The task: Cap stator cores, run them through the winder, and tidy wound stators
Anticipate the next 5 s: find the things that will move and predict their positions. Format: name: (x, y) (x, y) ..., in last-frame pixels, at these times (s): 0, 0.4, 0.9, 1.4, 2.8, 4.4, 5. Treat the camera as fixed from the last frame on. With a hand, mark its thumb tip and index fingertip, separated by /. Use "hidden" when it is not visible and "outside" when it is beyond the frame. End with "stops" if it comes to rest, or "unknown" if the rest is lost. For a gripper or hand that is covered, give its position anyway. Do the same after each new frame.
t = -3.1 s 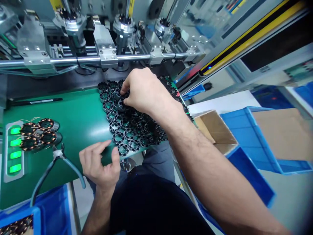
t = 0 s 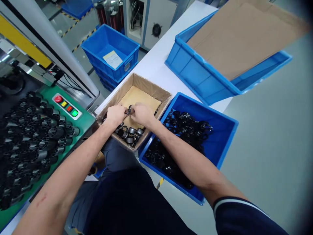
bunch of black-capped stator cores: (130, 110) (129, 112) (129, 112) (128, 114) outside hidden hidden
left hand: (125, 113)/(124, 112) (123, 119)/(117, 114) (126, 119)/(123, 110) (112, 164)/(111, 159) outside unknown
right hand: (128, 119)/(130, 113) (132, 127)/(133, 121) (134, 134)/(136, 128) (130, 118)/(129, 113) outside/(25, 190) (119, 132)/(120, 130) (115, 133)/(117, 127)

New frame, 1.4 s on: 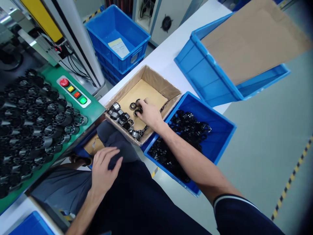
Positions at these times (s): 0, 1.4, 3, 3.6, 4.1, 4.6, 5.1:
bunch of black-capped stator cores: (137, 107) outside hidden hidden hidden hidden hidden
bunch of black-capped stator cores: hidden hidden hidden (123, 119) (90, 181) outside (6, 182)
left hand: (119, 156)/(119, 151) outside unknown
right hand: (138, 112)/(136, 106) (1, 207)/(29, 178) (127, 124)/(128, 123) (121, 125)/(122, 119) (98, 177)/(95, 181) outside/(3, 205) (15, 174)/(24, 175)

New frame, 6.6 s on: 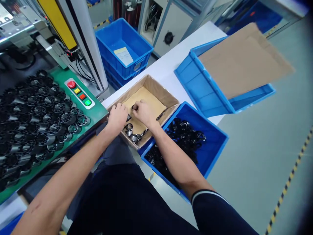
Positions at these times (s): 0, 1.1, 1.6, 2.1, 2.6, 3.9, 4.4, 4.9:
bunch of black-capped stator cores: (135, 108) (138, 111) (136, 111) (130, 112) (131, 117) (38, 108) (26, 110) (27, 107)
left hand: (124, 114)/(126, 112) (129, 122)/(129, 115) (130, 112)/(129, 109) (120, 171)/(121, 171) outside unknown
right hand: (129, 111)/(131, 108) (140, 117)/(138, 110) (132, 115)/(134, 108) (125, 114)/(128, 110) (129, 120)/(127, 117) (28, 108)/(24, 104) (17, 109)/(12, 102) (133, 140)/(133, 132)

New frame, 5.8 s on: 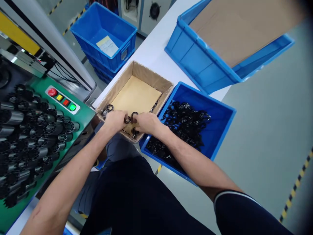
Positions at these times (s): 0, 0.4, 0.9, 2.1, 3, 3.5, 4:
bunch of black-capped stator cores: (131, 118) (131, 118) (132, 117) (94, 126) (66, 128) (63, 124) hidden
left hand: (123, 124)/(124, 120) (119, 125)/(119, 122) (122, 111)/(126, 108) (72, 167)/(77, 168) (73, 177)/(75, 175) (96, 169)/(100, 164) (116, 111)/(113, 109)
right hand: (133, 126)/(134, 121) (132, 126)/(134, 120) (135, 118)/(136, 116) (61, 145)/(54, 143) (35, 141)/(31, 140) (120, 106)/(120, 98) (124, 108)/(125, 103)

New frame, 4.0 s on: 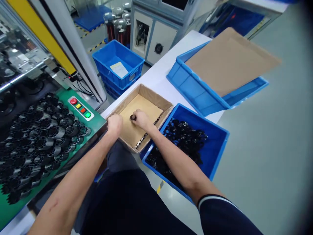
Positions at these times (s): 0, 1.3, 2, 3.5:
bunch of black-capped stator cores: (133, 117) (128, 123) (127, 123) outside
left hand: (124, 122)/(121, 120) (123, 125)/(119, 122) (121, 129)/(119, 123) outside
right hand: (130, 120)/(132, 115) (133, 126)/(126, 115) (128, 123)/(128, 117) (2, 185)/outside

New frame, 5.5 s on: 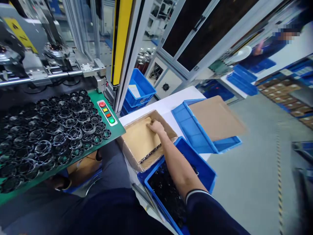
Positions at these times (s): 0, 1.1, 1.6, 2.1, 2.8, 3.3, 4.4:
tan paper separator sheet: (141, 138) outside hidden hidden hidden hidden hidden
black plastic end cap: hidden hidden hidden hidden hidden (175, 175) (177, 158)

